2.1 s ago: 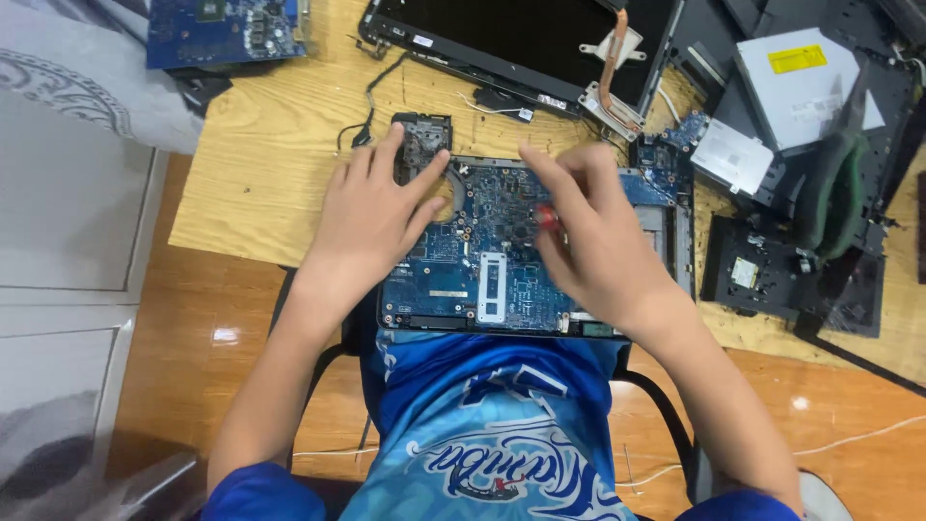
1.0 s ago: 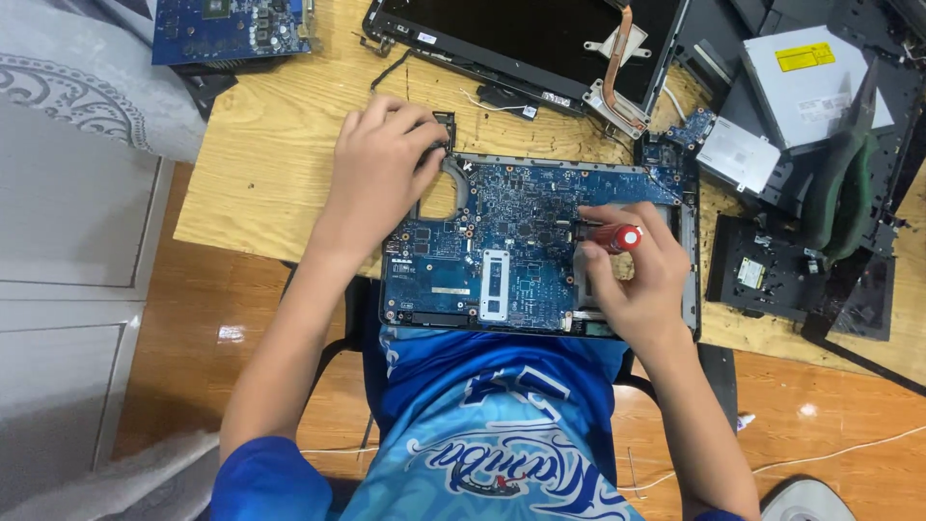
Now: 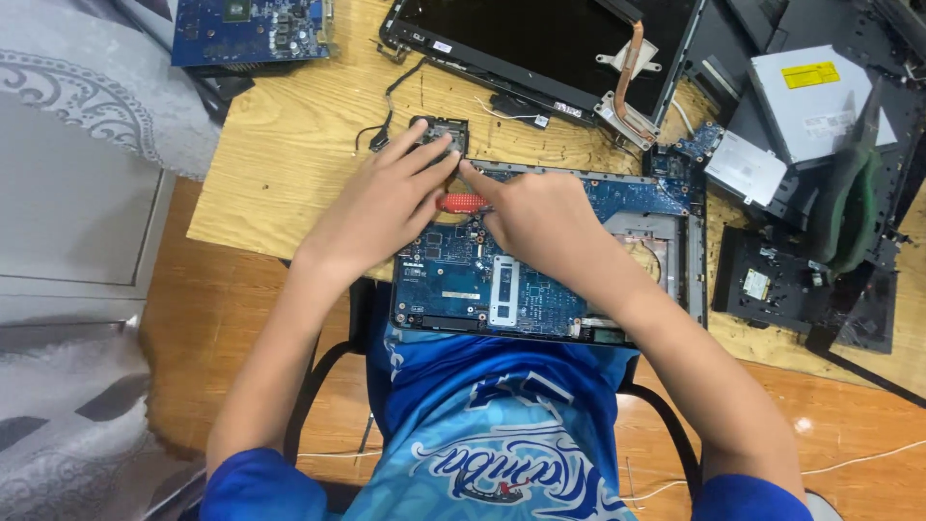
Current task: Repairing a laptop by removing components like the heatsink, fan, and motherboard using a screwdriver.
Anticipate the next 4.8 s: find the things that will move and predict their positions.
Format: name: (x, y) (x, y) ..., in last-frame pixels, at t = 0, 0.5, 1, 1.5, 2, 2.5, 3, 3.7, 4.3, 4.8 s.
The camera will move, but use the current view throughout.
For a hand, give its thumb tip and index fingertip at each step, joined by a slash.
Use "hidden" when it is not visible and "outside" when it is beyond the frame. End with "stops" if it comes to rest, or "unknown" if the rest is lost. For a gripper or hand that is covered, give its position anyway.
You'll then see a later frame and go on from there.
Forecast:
red screwdriver: (480, 204) (481, 216) (482, 218) (491, 208) (495, 214) (574, 258) (701, 251) (600, 273) stops
black cooling fan: (521, 110) (521, 110) (521, 110) (521, 110) (521, 110) (521, 110) (521, 110) (544, 110) (547, 126) (538, 125)
left hand: (439, 198)/(452, 151) (434, 203)/(455, 152) (438, 200)/(458, 157) (441, 207)/(462, 164) (444, 203)/(457, 167) (451, 198)/(448, 155) (438, 189)/(443, 149) (542, 160)/(543, 115) (548, 163)/(537, 139) (556, 145)/(511, 113)
right hand: (494, 214)/(465, 160) (495, 227)/(467, 169) (497, 228)/(473, 169) (501, 221)/(476, 163) (507, 229)/(481, 168) (577, 277)/(583, 237) (685, 246)/(683, 235) (585, 287)/(582, 255) stops

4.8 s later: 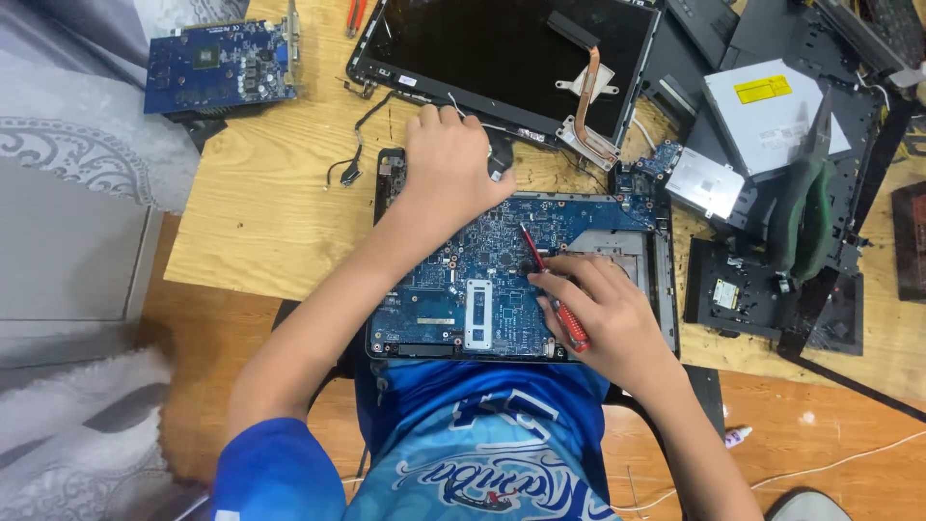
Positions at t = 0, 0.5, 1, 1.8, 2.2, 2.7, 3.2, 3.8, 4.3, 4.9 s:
red screwdriver: (556, 292) (551, 289) (551, 292) (458, 223) (464, 202) (499, 249) (540, 288) (581, 313) (601, 301) (609, 291)
black cooling fan: (492, 152) (405, 219) (402, 224) (381, 197) (403, 220) (466, 248) (465, 260) (406, 176) stops
left hand: (512, 170)/(465, 142) (418, 245)/(401, 196) (407, 245)/(394, 211) (364, 189)/(364, 188) (396, 217)/(391, 211) (461, 287)/(460, 248) (471, 278)/(469, 241) (420, 189)/(414, 154) (452, 272)/(436, 246) (462, 263)/(450, 246)
right hand: (545, 304)/(536, 279) (541, 302)/(533, 279) (523, 317)/(527, 287) (433, 256)/(439, 229) (441, 233)/(452, 205) (499, 279)/(490, 256) (515, 310)/(527, 291) (545, 321)/(560, 312) (564, 318)/(578, 308) (534, 348)/(585, 307)

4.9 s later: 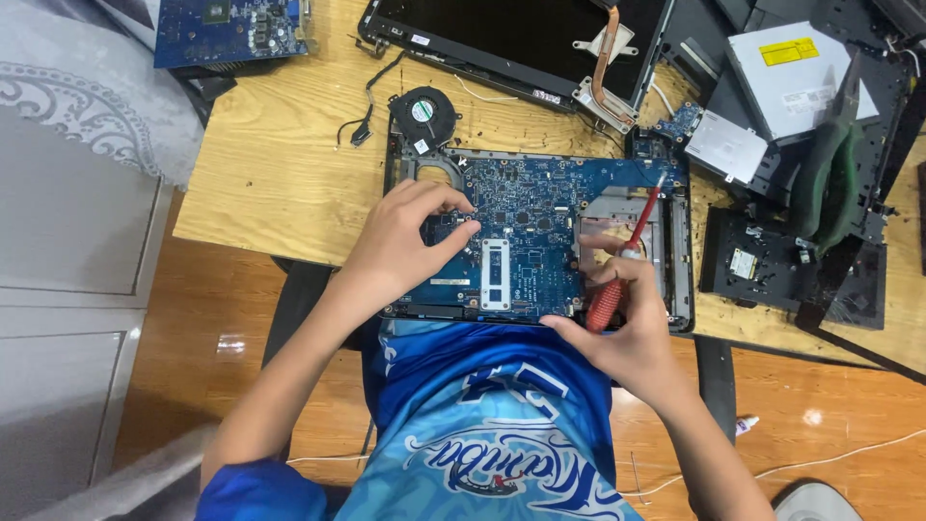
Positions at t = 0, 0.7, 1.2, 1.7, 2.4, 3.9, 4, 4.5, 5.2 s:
red screwdriver: (625, 260) (612, 276) (608, 253) (600, 210) (578, 159) (660, 204) (617, 238) (593, 266) (565, 249)
blue laptop motherboard: (511, 229) (515, 227) (509, 203) (505, 151) (478, 118) (459, 84) (453, 86) (444, 91) (446, 100)
copper heatsink: (605, 54) (605, 54) (605, 54) (605, 54) (605, 54) (541, 194) (512, 211) (484, 233) (459, 219)
left hand: (475, 230)/(463, 213) (445, 217)/(444, 209) (405, 192)/(413, 173) (390, 154)/(394, 124) (422, 216)/(393, 127) (346, 140)/(356, 111) (346, 137)/(355, 110) (352, 140)/(355, 108) (367, 147)/(360, 110)
right hand: (546, 318)/(600, 276) (560, 318)/(598, 310) (543, 302)/(594, 290) (563, 243)/(573, 227) (551, 197)/(544, 182) (558, 273)/(593, 242) (528, 309)/(556, 277) (551, 292)/(557, 287) (533, 253)/(529, 278)

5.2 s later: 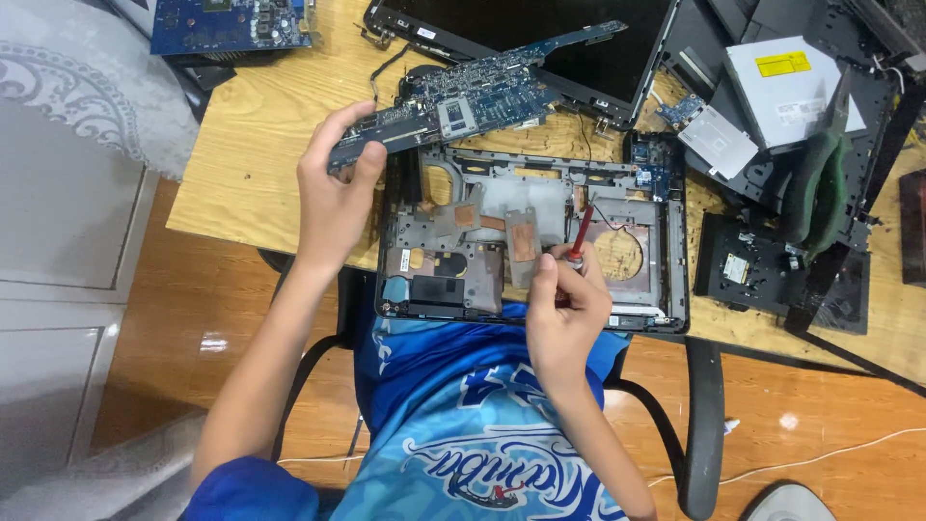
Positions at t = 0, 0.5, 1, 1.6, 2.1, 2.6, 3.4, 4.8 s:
red screwdriver: (576, 253) (563, 252) (533, 265) (515, 241) (519, 228) (511, 246) (597, 224) (635, 176)
blue laptop motherboard: (472, 101) (474, 102) (473, 101) (474, 103) (474, 105) (475, 105) (486, 142) (492, 219)
copper heatsink: (475, 221) (467, 226) (451, 237) (450, 238) (461, 239) (453, 245) stops
left hand: (382, 145)/(373, 107) (385, 145)/(374, 109) (382, 146)/(375, 108) (386, 148)/(376, 108) (387, 154)/(374, 112) (388, 153)/(375, 112) (436, 225)/(378, 132) (439, 317)/(383, 207)
right hand: (544, 257)/(538, 281) (530, 260)/(528, 281) (488, 290)/(510, 282) (468, 309)/(499, 232) (509, 322)/(508, 236) (499, 326)/(491, 251) (565, 249)/(568, 222) (595, 213)/(601, 200)

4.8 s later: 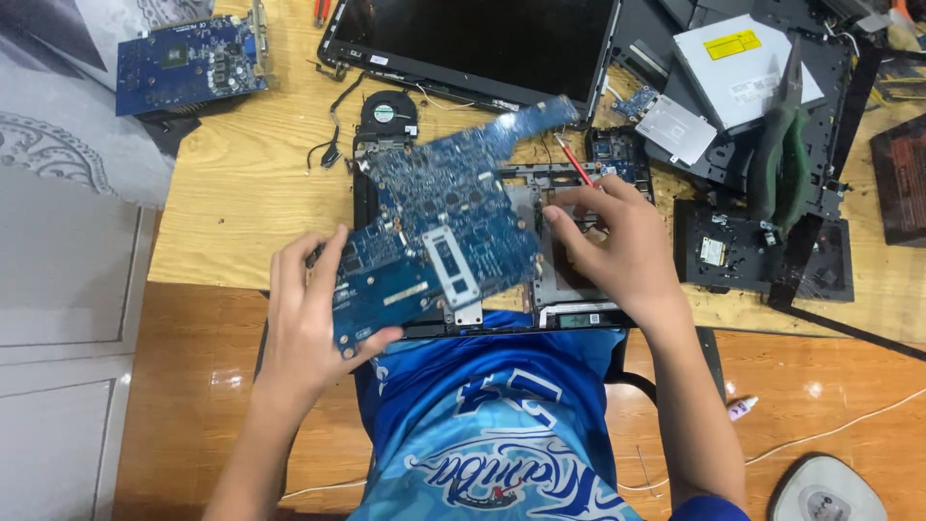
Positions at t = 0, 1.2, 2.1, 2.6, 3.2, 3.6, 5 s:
red screwdriver: (583, 175) (686, 130) (641, 210) (568, 272) (570, 190) (548, 269) (552, 271)
blue laptop motherboard: (451, 232) (482, 267) (481, 247) (482, 247) (489, 217) (485, 232) (497, 242)
left hand: (410, 332)/(343, 232) (407, 349)/(382, 242) (422, 331)/(391, 240) (413, 326)/(387, 233) (403, 245)/(411, 192) (416, 315)/(414, 254) (483, 287)/(482, 232)
right hand: (550, 214)/(556, 201) (641, 158)/(645, 155) (595, 220)/(596, 205) (528, 325)/(530, 269) (546, 249)/(545, 212) (528, 320)/(525, 271) (540, 311)/(541, 290)

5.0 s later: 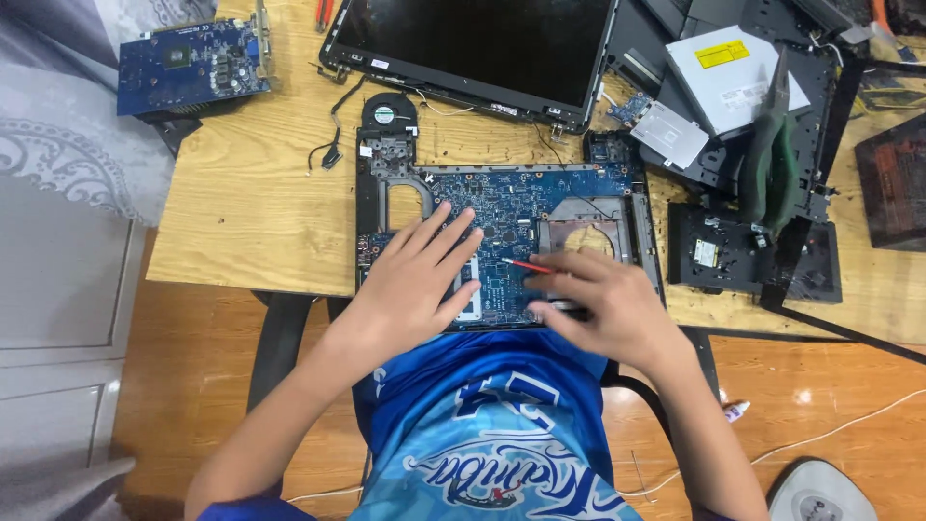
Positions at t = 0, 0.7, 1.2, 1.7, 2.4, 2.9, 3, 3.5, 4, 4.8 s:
red screwdriver: (544, 269) (549, 244) (558, 249) (559, 249) (561, 252) (550, 243) (527, 237) (423, 151) (407, 154) (422, 134)
blue laptop motherboard: (489, 240) (463, 247) stops
left hand: (476, 286)/(475, 232) (497, 340)/(495, 245) (357, 170)/(346, 133) (364, 161)/(367, 145) (351, 177)/(354, 170) (364, 195)/(359, 163) (363, 193)/(358, 162) (371, 201)/(373, 157) (387, 201)/(379, 159) (393, 201)/(385, 160)
right hand: (533, 309)/(534, 288) (525, 290)/(520, 245) (528, 285)/(520, 242) (528, 286)/(521, 241) (531, 288)/(523, 246) (516, 281)/(509, 238) (500, 275)/(488, 237) (399, 197)/(402, 137) (403, 185)/(395, 159) (408, 185)/(410, 166)

